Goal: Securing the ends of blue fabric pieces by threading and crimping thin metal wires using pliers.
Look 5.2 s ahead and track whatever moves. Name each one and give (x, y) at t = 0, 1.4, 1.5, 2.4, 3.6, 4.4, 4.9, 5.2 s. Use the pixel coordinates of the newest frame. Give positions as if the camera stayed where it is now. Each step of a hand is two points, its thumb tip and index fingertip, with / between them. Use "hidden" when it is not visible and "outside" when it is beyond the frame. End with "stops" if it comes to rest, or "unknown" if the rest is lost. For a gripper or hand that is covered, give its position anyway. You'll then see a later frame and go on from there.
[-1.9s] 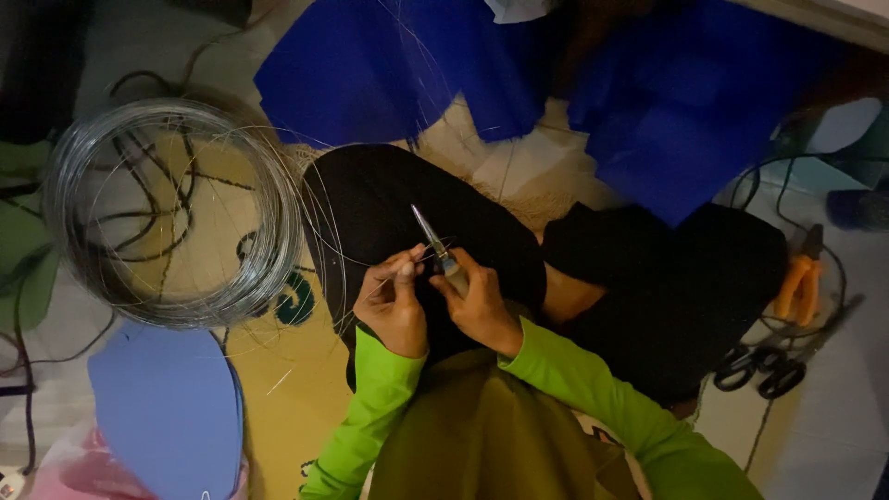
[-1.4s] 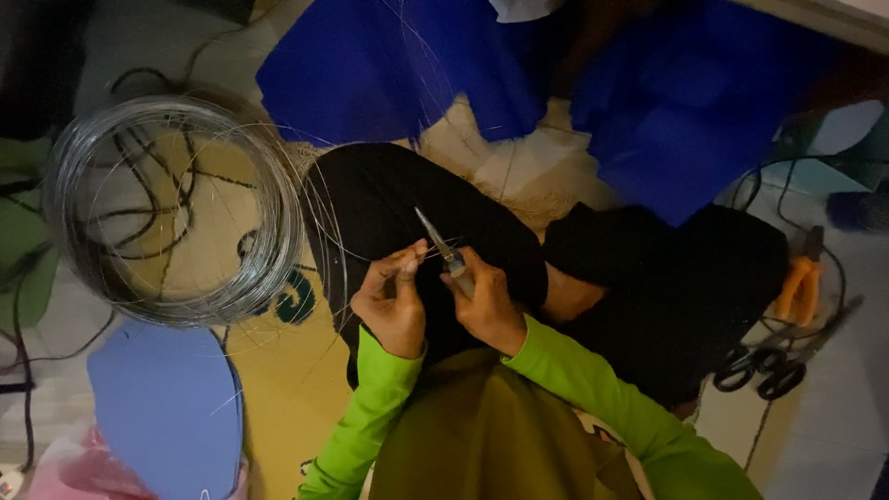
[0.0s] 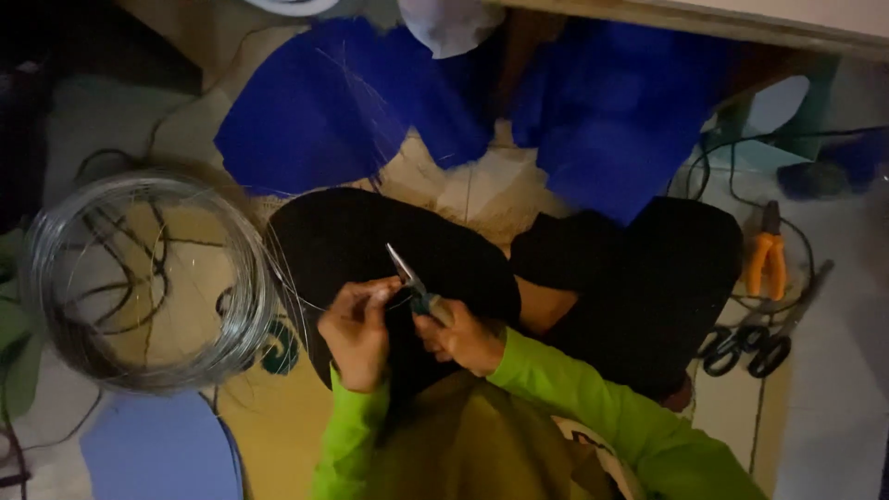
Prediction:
left hand: (384, 287)/(391, 292) (385, 302)/(400, 302) (381, 294)/(384, 297) (377, 291)/(377, 293) (368, 296)/(371, 294) stops
right hand: (417, 315)/(422, 325) (415, 309)/(415, 315) (413, 314)/(419, 326) (414, 329)/(414, 314) (432, 333)/(432, 330) (430, 336)/(422, 330) (429, 332)/(422, 329) (421, 319)/(421, 325)

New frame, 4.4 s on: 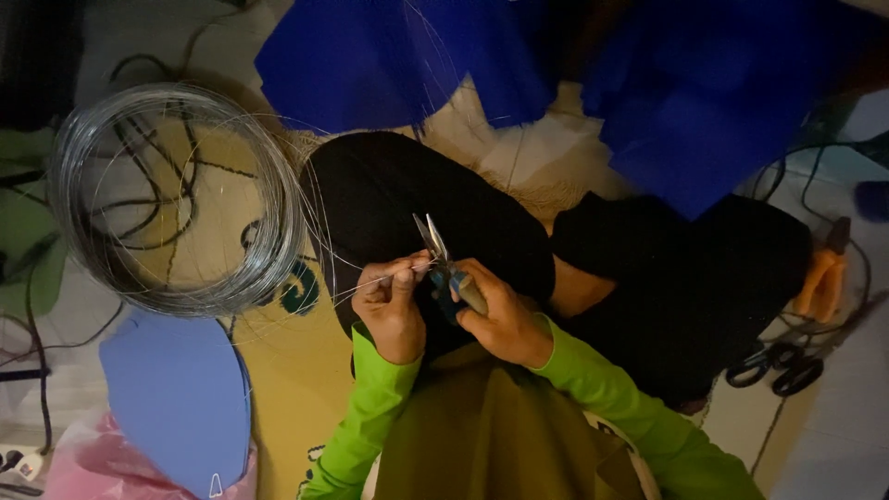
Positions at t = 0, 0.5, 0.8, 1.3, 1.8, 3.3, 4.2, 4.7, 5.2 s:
needle-nose pliers with blue-grey handles: (443, 260) (444, 261) (444, 260) (444, 260) (443, 260) (454, 264) (571, 285) (529, 186) hidden
bunch of curved thin wire strands: (325, 247) (323, 248) (323, 249) (323, 248) (323, 248) (325, 246) (330, 234) (323, 235) (330, 222)
left hand: (406, 268)/(406, 270) (403, 268)/(402, 267) (402, 267)/(402, 265) (400, 263)/(400, 263) (397, 266)/(400, 263) (408, 258)/(410, 258) (418, 240)/(420, 240) (433, 254)/(433, 257) (446, 265)/(445, 262)
right hand: (463, 313)/(457, 307) (462, 309)/(457, 306) (458, 296)/(459, 303) (441, 295)/(451, 305) (432, 299)/(451, 316) (456, 294)/(469, 307) (593, 319)/(555, 320) (541, 210)/(534, 171) (439, 210)/(430, 198)

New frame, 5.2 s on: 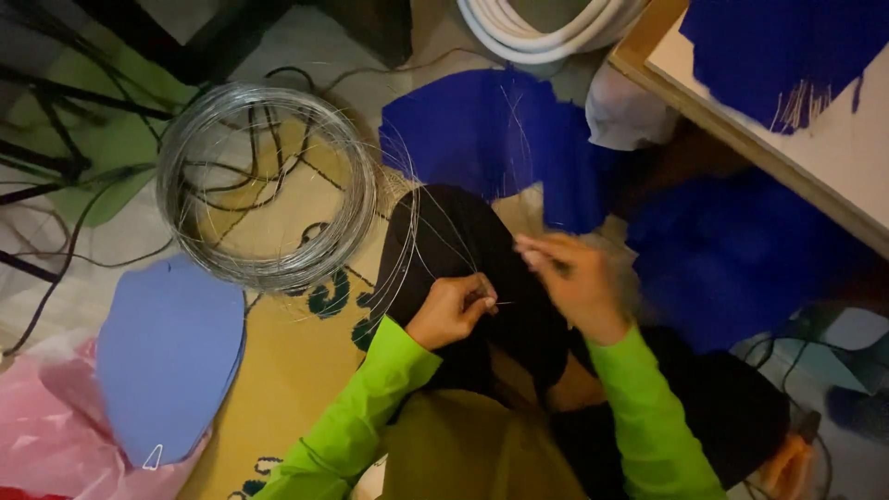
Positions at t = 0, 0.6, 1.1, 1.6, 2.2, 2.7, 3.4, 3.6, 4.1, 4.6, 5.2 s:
bunch of curved thin wire strands: (413, 233) (406, 230) (401, 232) (400, 233) (398, 236) (393, 235) (397, 219) (399, 227) (407, 217) (443, 243) (443, 243)
straight thin wire piece: (458, 239) (443, 225) (442, 226) (443, 221) (446, 225) (529, 136) (534, 125) (519, 150) (471, 229) (558, 225) (611, 241)
left hand: (493, 305)/(492, 303) (481, 323)/(480, 326) (480, 328)/(475, 334) (481, 329)/(476, 338) (482, 327)/(484, 332) (473, 317)/(479, 310) (423, 279)/(437, 284) (426, 279)/(438, 283) (443, 274)/(447, 269) (514, 316)/(512, 312) (524, 320)/(527, 323)
right hand: (521, 254)/(517, 243) (450, 249)/(447, 239) (448, 252)/(445, 250) (447, 249)/(444, 250) (452, 245)/(450, 239) (534, 157)/(534, 159) (536, 146)/(530, 156) (507, 234)/(504, 244) (474, 290)/(478, 289) (525, 281)/(508, 273) (521, 286)/(522, 276)

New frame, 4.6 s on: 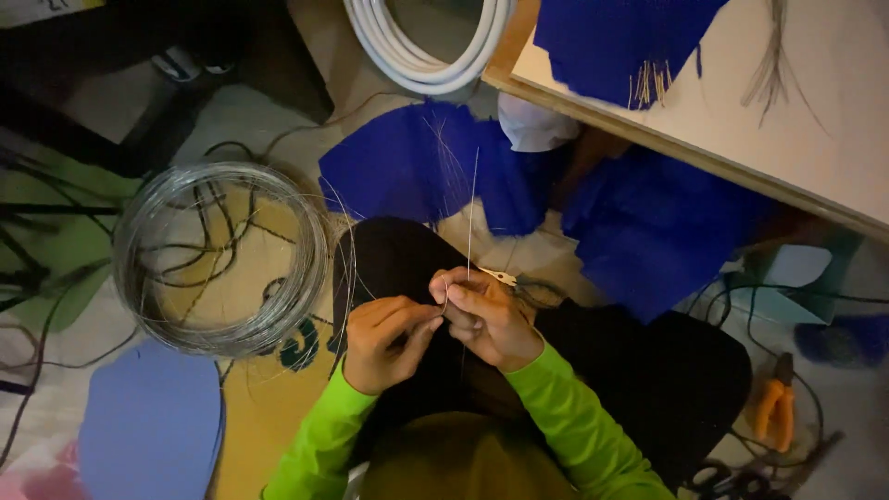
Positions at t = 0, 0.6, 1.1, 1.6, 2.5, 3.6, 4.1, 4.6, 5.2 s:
bunch of curved thin wire strands: (350, 264) (350, 264) (350, 264) (350, 264) (350, 264) (350, 264) (350, 264) (350, 264) (308, 263)
straight thin wire piece: (471, 229) (519, 233) (546, 252) (531, 238) (531, 241) (550, 187) (522, 213) (546, 208) (580, 289)
bent thin wire piece: (372, 296) (382, 301) (380, 301) (379, 302) (386, 304) (389, 254) (367, 223) (353, 241) (377, 295)
left hand: (438, 319)/(437, 316) (443, 321)/(448, 322) (436, 303)/(445, 307) (440, 307)/(447, 310) (449, 312)/(455, 317) (373, 257)/(382, 261) (342, 222)/(349, 226) (302, 285)/(276, 238) (331, 297)/(346, 298)
right hand: (452, 286)/(436, 282) (449, 291)/(448, 282) (452, 282)/(456, 279) (455, 283)/(448, 274) (454, 291)/(457, 283) (406, 215)/(401, 209) (418, 196)/(422, 199) (452, 195)/(451, 193) (477, 283)/(485, 285)

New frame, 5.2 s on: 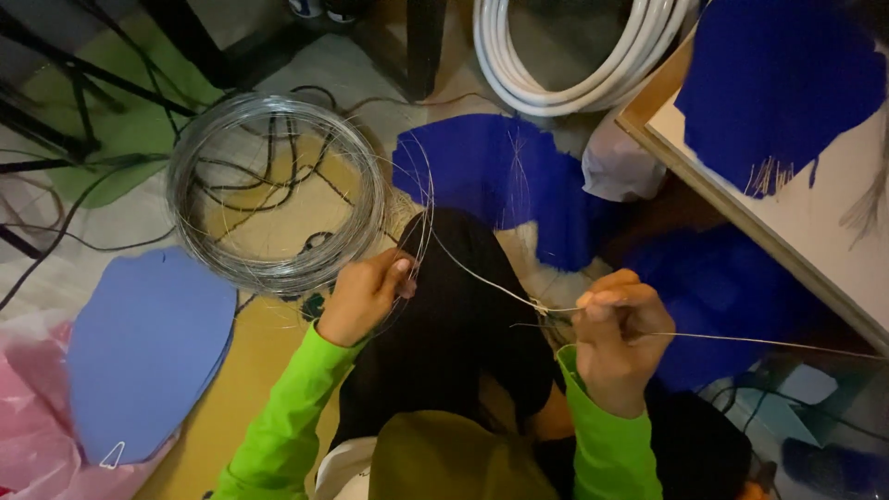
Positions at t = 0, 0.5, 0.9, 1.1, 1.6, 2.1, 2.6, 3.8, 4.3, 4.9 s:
bunch of curved thin wire strands: (426, 225) (421, 226) (415, 221) (411, 220) (406, 227) (339, 218) hidden hidden hidden hidden
straight thin wire piece: (702, 336) (644, 322) (585, 254) (577, 238) (550, 201) (528, 172) (512, 149) (678, 219) (755, 219) (728, 218)
bent thin wire piece: (479, 278) (462, 276) (439, 245) (434, 244) (456, 320) (372, 303) hidden (605, 292) (617, 345) (625, 287)
left hand: (407, 265)/(415, 271) (408, 276)/(417, 281) (405, 279)/(416, 282) (407, 287)/(413, 291) (417, 303)/(416, 303) (343, 276)/(359, 293) (204, 192)/(227, 211) (566, 335)/(560, 347) (499, 374)/(499, 358) (577, 320)/(589, 327)
right hand: (585, 299)/(598, 303) (515, 289)/(520, 291) (471, 251)/(473, 249) (465, 250)/(469, 227) (447, 194)/(443, 170) (447, 204)/(446, 190) (523, 142)/(518, 145) (641, 246)/(636, 236) (694, 241)/(691, 228) (702, 252)/(671, 254)

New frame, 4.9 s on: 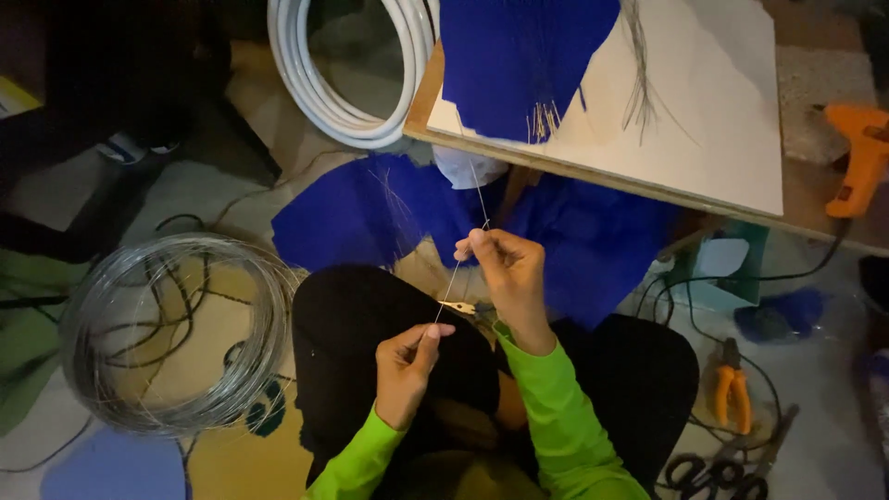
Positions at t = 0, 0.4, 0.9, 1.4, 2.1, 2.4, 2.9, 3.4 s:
straight thin wire piece: (481, 199) (488, 204) (494, 188) (360, 205) (416, 225) (443, 228) (463, 257) (463, 259)
bent thin wire piece: (449, 289) (450, 301) (458, 287) (421, 240) (444, 259) (445, 260) (465, 262) (468, 265)
left hand: (434, 333)/(452, 332) (438, 339)/(448, 335) (443, 331)/(455, 322) (371, 235)/(382, 230) (418, 266)/(426, 262) (439, 274)/(446, 276) (458, 290)/(466, 288) (452, 295)/(466, 290)
right hand: (473, 237)/(460, 247) (475, 238)/(459, 252) (472, 223)/(461, 243) (445, 284)/(434, 267) (459, 266)/(449, 262) (446, 265)/(443, 261) (473, 226)/(470, 218) (473, 240)/(467, 228)

